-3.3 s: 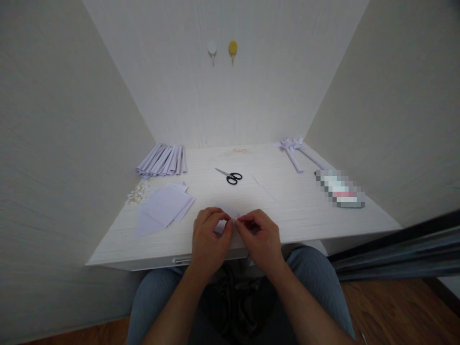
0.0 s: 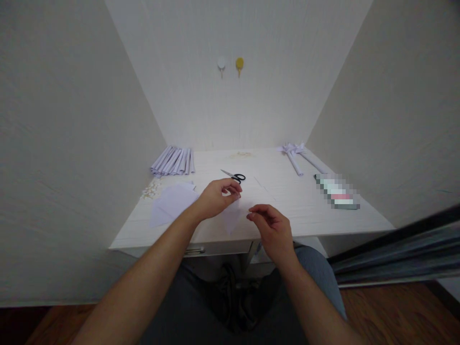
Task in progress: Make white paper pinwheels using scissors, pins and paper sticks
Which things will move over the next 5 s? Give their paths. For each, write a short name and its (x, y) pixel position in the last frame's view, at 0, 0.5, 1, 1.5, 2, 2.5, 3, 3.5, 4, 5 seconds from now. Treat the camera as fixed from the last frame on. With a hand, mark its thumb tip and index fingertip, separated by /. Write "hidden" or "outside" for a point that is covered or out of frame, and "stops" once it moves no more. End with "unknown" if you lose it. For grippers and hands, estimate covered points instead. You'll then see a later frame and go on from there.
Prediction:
white cut pinwheel paper: (233, 213) (237, 214) (232, 246) (239, 226) (230, 231) (227, 229) (224, 234) (228, 233) (225, 232) (232, 236)
small wooden pin: (247, 217) (256, 214) (265, 231) (263, 246) (252, 240) (246, 254) (235, 266) (230, 267) (228, 275) (248, 259)
left hand: (239, 196)/(241, 194) (242, 198)/(241, 190) (216, 201)/(225, 194) (228, 217)/(238, 212) (236, 223)/(229, 215) (236, 225)/(227, 213) (235, 222)/(228, 214) (237, 223)/(230, 215) (232, 227)/(227, 217) (245, 226)/(241, 226)
right hand: (250, 213)/(248, 213) (258, 213)/(257, 211) (273, 228)/(272, 229) (269, 249)/(265, 246) (260, 240)/(255, 241) (256, 254)/(249, 255) (252, 269)/(240, 275) (251, 270)/(240, 278) (250, 276)/(237, 280) (258, 252)/(255, 254)

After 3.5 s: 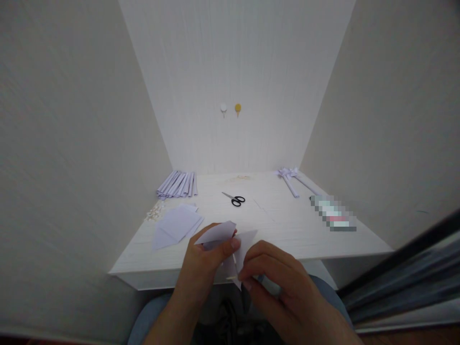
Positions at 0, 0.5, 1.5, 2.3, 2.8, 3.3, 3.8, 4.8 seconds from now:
white cut pinwheel paper: (230, 249) (228, 248) (235, 249) (235, 241) (243, 225) (246, 206) (249, 202) (241, 208)
small wooden pin: (233, 279) (231, 286) (249, 268) (240, 231) (256, 219) (258, 197) (256, 194) (242, 182)
left hand: (239, 239)/(232, 232) (234, 241)/(230, 234) (246, 240)/(242, 241) (242, 221)/(237, 221) (234, 206)/(242, 197) (227, 187)/(246, 187) (228, 191)/(249, 187) (211, 191)/(231, 189)
right hand: (251, 283)/(241, 287) (251, 289)/(239, 288) (256, 261)/(254, 263) (251, 226)/(248, 226) (263, 216)/(256, 217) (266, 193)/(261, 193) (269, 190)/(268, 187) (271, 184)/(264, 180)

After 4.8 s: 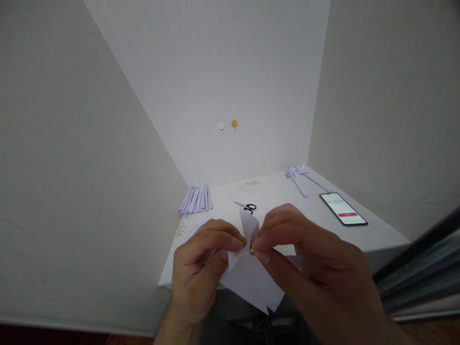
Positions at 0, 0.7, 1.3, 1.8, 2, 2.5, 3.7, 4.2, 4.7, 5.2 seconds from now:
white cut pinwheel paper: (248, 268) (241, 271) (239, 275) (240, 273) (238, 271) (240, 264) (240, 259) (241, 259) (242, 263) (239, 266)
small wooden pin: (246, 254) (236, 249) (236, 241) (239, 239) (237, 237) (240, 234) (243, 237) (243, 239) (245, 242) (248, 252)
left hand: (229, 251)/(241, 249) (220, 248)/(231, 242) (221, 239)/(218, 236) (227, 241)/(227, 236) (226, 240)/(227, 232) (232, 238)/(236, 232) (233, 236)/(243, 236) (235, 237)/(245, 236) (232, 238)/(240, 239) (235, 244)/(245, 247)
right hand: (265, 248)/(257, 257) (259, 243)/(243, 252) (260, 239)/(249, 248) (259, 237)/(248, 245) (258, 237)/(247, 245) (254, 232)/(246, 239) (251, 237)/(247, 239) (253, 239)/(248, 243) (256, 240)/(254, 244) (256, 255)/(250, 253)

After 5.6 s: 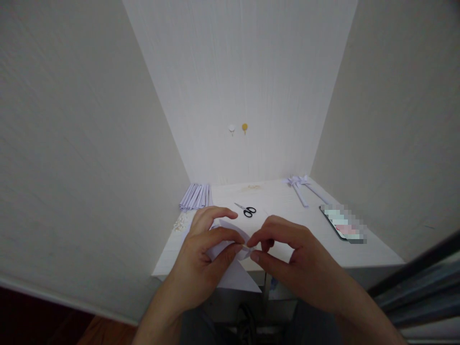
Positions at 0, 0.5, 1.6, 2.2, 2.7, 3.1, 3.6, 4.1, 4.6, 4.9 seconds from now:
white cut pinwheel paper: (236, 259) (232, 247) (237, 245) (234, 240) (228, 243) (225, 238) (208, 231) (204, 234) (213, 236) (225, 239)
small wooden pin: (247, 248) (250, 248) (247, 243) (241, 242) (234, 250) (229, 248) (210, 239) (208, 241) (217, 241) (229, 242)
left hand: (236, 239)/(244, 244) (231, 233)/(228, 204) (230, 232)/(241, 232) (228, 234)/(237, 229) (222, 242)/(230, 235) (220, 243)/(222, 239) (202, 237)/(195, 231) (200, 238)/(197, 231) (205, 241)/(214, 234) (217, 243)/(228, 237)
right hand: (254, 252)/(249, 249) (256, 243)/(253, 246) (251, 239)/(248, 243) (247, 242)/(242, 245) (242, 250)/(236, 254) (240, 253)/(234, 256) (223, 245)/(216, 252) (222, 246)/(212, 256) (230, 243)/(223, 255) (237, 244)/(232, 252)

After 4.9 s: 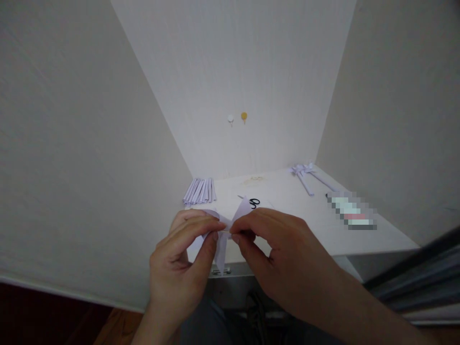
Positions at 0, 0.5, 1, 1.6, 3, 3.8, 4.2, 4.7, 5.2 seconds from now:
white cut pinwheel paper: (224, 230) (232, 231) (231, 232) (229, 232) (234, 236) (227, 233) (225, 231) (225, 232) (226, 228)
small wooden pin: (229, 233) (237, 231) (237, 231) (236, 235) (238, 239) (233, 236) (231, 232) stops
left hand: (217, 234)/(227, 228) (224, 231)/(232, 226) (225, 230)/(230, 225) (222, 233)/(225, 231) (228, 238)/(235, 237) (222, 235)/(229, 230) (223, 233)/(225, 227) (223, 230)/(224, 223) (225, 229)/(224, 224)
right hand: (238, 234)/(232, 242) (247, 234)/(239, 243) (246, 231)/(240, 237) (244, 235)/(238, 241) (246, 237)/(239, 244) (244, 236)/(239, 242) stops

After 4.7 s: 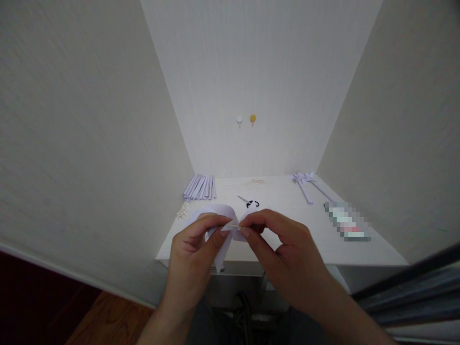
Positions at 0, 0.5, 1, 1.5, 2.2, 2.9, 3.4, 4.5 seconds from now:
white cut pinwheel paper: (229, 228) (230, 225) (230, 221) (230, 220) (234, 227) (237, 236) (235, 231) (233, 233)
small wooden pin: (235, 227) (235, 226) (237, 226) (237, 229) (240, 233) (242, 238) (244, 235) (237, 241)
left hand: (228, 226)/(228, 220) (229, 226)/(229, 221) (224, 227)/(228, 222) (226, 228)/(231, 225) (232, 231)/(235, 234) (237, 236)/(239, 240) (234, 232)/(238, 235) (226, 243)/(234, 241)
right hand: (245, 230)/(240, 233) (246, 230)/(240, 232) (247, 228)/(240, 230) (245, 228)/(241, 232) (248, 233)/(244, 239) (250, 238)/(245, 242) (248, 236)/(248, 237) (250, 245)/(245, 251)

